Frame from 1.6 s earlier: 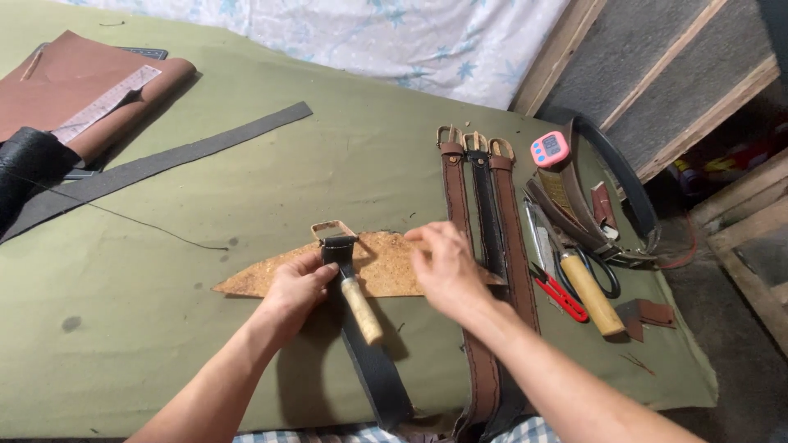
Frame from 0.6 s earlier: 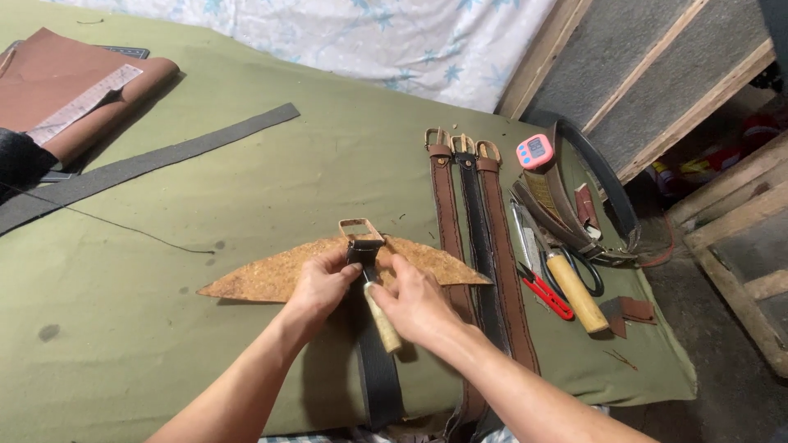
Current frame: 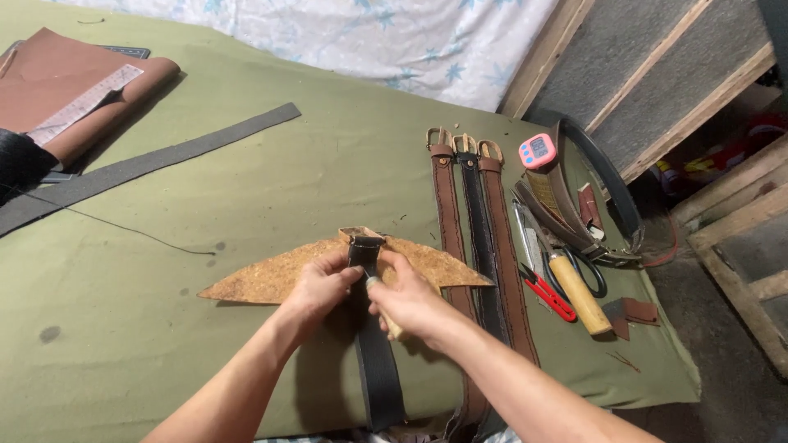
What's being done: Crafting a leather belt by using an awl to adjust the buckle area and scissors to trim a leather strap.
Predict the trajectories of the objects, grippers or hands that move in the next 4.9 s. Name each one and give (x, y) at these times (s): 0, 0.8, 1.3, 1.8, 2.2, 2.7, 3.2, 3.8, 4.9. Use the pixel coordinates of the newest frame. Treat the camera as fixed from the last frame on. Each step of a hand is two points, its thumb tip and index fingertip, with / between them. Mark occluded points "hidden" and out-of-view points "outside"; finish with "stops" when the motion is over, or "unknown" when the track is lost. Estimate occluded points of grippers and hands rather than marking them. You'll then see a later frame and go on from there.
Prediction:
black leather belt with tan buckle: (373, 338) (373, 344) (378, 347) (382, 349) (383, 349) (386, 333) (390, 328) (375, 317) (381, 279)
awl with pale wooden handle: (387, 315) (390, 293) (394, 310) (393, 304) (403, 323) (417, 300) (408, 287) (390, 274) (394, 208)
left hand: (365, 270)/(369, 259) (364, 272)/(366, 256) (365, 267)/(364, 245) (368, 269)/(366, 260) (375, 271)/(376, 260) (392, 255)/(380, 235) (388, 259)/(384, 256) (370, 239)/(363, 234) (367, 274)/(360, 259)
right hand: (372, 286)/(387, 258) (372, 268)/(379, 258) (370, 278)/(380, 275) (376, 275)/(389, 263) (381, 278)/(395, 262) (395, 260)/(384, 249) (385, 254)/(387, 253) (386, 298)/(392, 275) (403, 221)/(407, 207)

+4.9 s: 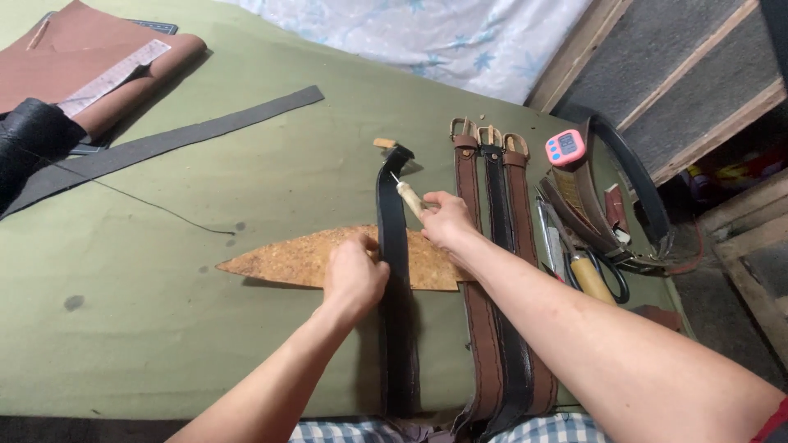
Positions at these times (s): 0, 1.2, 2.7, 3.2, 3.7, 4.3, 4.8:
right hand: (420, 213)/(425, 200) (587, 281)/(600, 270) (426, 312)/(425, 321) (424, 305)/(425, 314) (423, 314)/(424, 316) stops

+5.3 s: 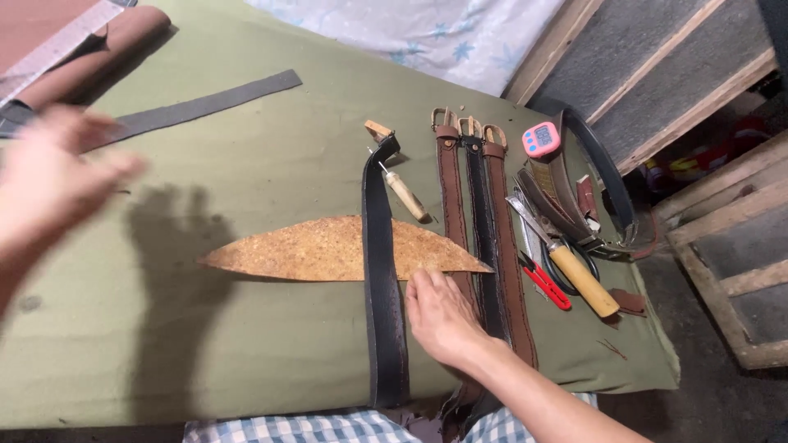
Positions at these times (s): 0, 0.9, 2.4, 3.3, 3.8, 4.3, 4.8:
tan leaf-shaped sheet: (342, 250) (348, 251) (351, 250) (358, 261) stops
large black-handled scissors: (558, 240) (558, 240) (569, 230) (716, 112) (430, 229) (424, 245) (423, 249)
chisel with wooden handle: (568, 262) (565, 259) (554, 274) stops
left hand: (148, 164)/(167, 85) (276, 263)/(265, 240) (268, 257)/(263, 246) (346, 152)/(320, 120) (477, 211)/(499, 212) (467, 267)/(470, 248) (465, 268)/(465, 253)
right hand: (412, 295)/(412, 304) (565, 286)/(565, 283) (613, 260)/(614, 248) outside (552, 229)/(530, 228) (543, 242)/(543, 234) (537, 244)/(537, 236)

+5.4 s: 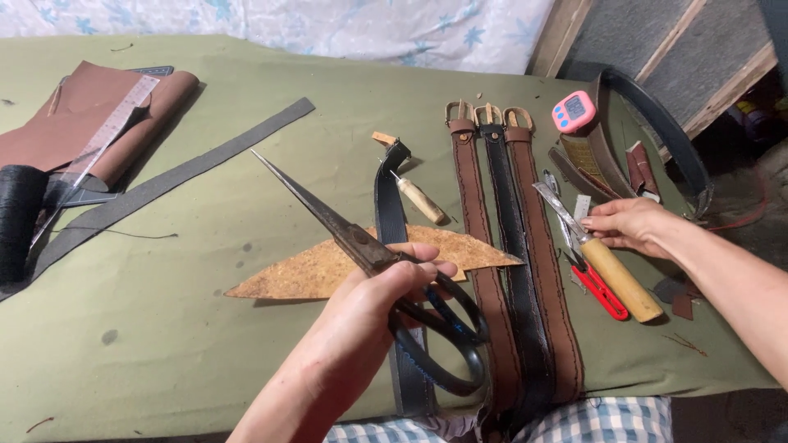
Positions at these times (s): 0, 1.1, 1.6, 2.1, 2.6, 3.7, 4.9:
large black-handled scissors: (379, 258) (358, 180) (362, 167) (360, 183) (318, 232) (386, 266) (386, 277)
small tan strip: (586, 229) (403, 209) (366, 197) (326, 165) (308, 180) (303, 166) (325, 188)
left hand: (428, 269)/(438, 254) (382, 171)/(418, 185) (321, 180)/(319, 175) (330, 176)/(338, 178) (320, 187)/(320, 184) (301, 178)/(312, 173) (315, 202)/(321, 193)
right hand: (584, 224)/(589, 217) (412, 187)/(399, 174) (375, 174)/(380, 173) (395, 195)/(401, 154) (370, 261)/(378, 230) (369, 278)/(398, 316) (365, 294)/(403, 325)

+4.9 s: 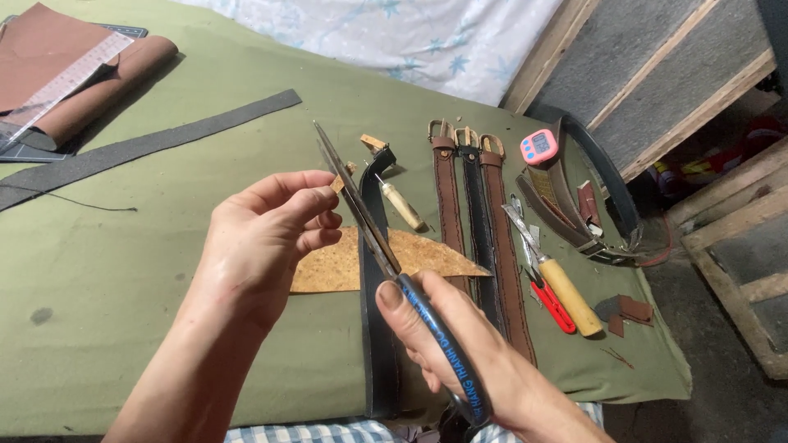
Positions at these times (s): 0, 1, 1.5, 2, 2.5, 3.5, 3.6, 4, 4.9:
large black-handled scissors: (396, 273) (395, 280) (401, 278) (396, 289) (402, 280) (419, 274) stops
small tan strip: (341, 180) (320, 181) (300, 172) (331, 177) (340, 170) (379, 183) stops
left hand: (331, 192)/(335, 185) (323, 188)/(319, 188) (304, 184)/(308, 159) (309, 187)/(314, 190) (321, 193)/(314, 180) (371, 202)/(363, 197) (370, 203)/(366, 197) (374, 212)/(367, 194) (372, 200)/(366, 197)
right hand: (379, 288)/(405, 322) (375, 306)/(401, 313) (393, 295)/(415, 327) (382, 310)/(404, 336) (386, 301)/(407, 319) (406, 288)/(432, 323) (407, 289)/(432, 323) (405, 287)/(441, 320) (400, 289)/(431, 330)

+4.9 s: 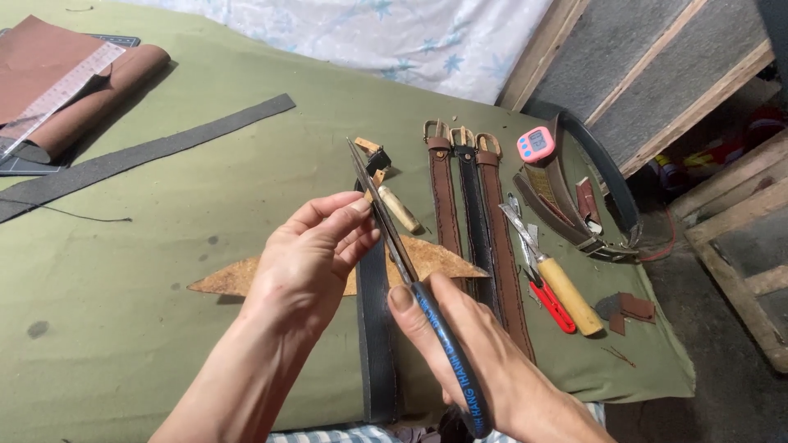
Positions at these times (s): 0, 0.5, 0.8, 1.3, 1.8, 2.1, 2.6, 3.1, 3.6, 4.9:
large black-handled scissors: (411, 278) (407, 287) (402, 292) (399, 292) (401, 291) (401, 290) (400, 295) (407, 296) stops
small tan strip: (373, 186) (367, 187) (363, 189) (361, 198) (365, 190) (364, 190) (360, 197) (305, 190) (320, 208) (318, 201)
left hand: (363, 202)/(357, 199) (354, 201)/(355, 197) (343, 211)/(342, 205) (331, 214)/(320, 203) (351, 214)/(347, 213) (352, 209)/(357, 209) (337, 218)/(356, 215) (286, 208)/(282, 208) (293, 216)/(298, 216) (325, 205)/(306, 210)
right hand: (392, 291)/(424, 332) (384, 297)/(425, 341) (389, 307)/(419, 343) (385, 307)/(419, 343) (385, 306)/(421, 337) (384, 313)/(421, 335) (384, 312)/(421, 344) (400, 314)/(424, 347) (398, 313)/(436, 332) (395, 310)/(418, 344)

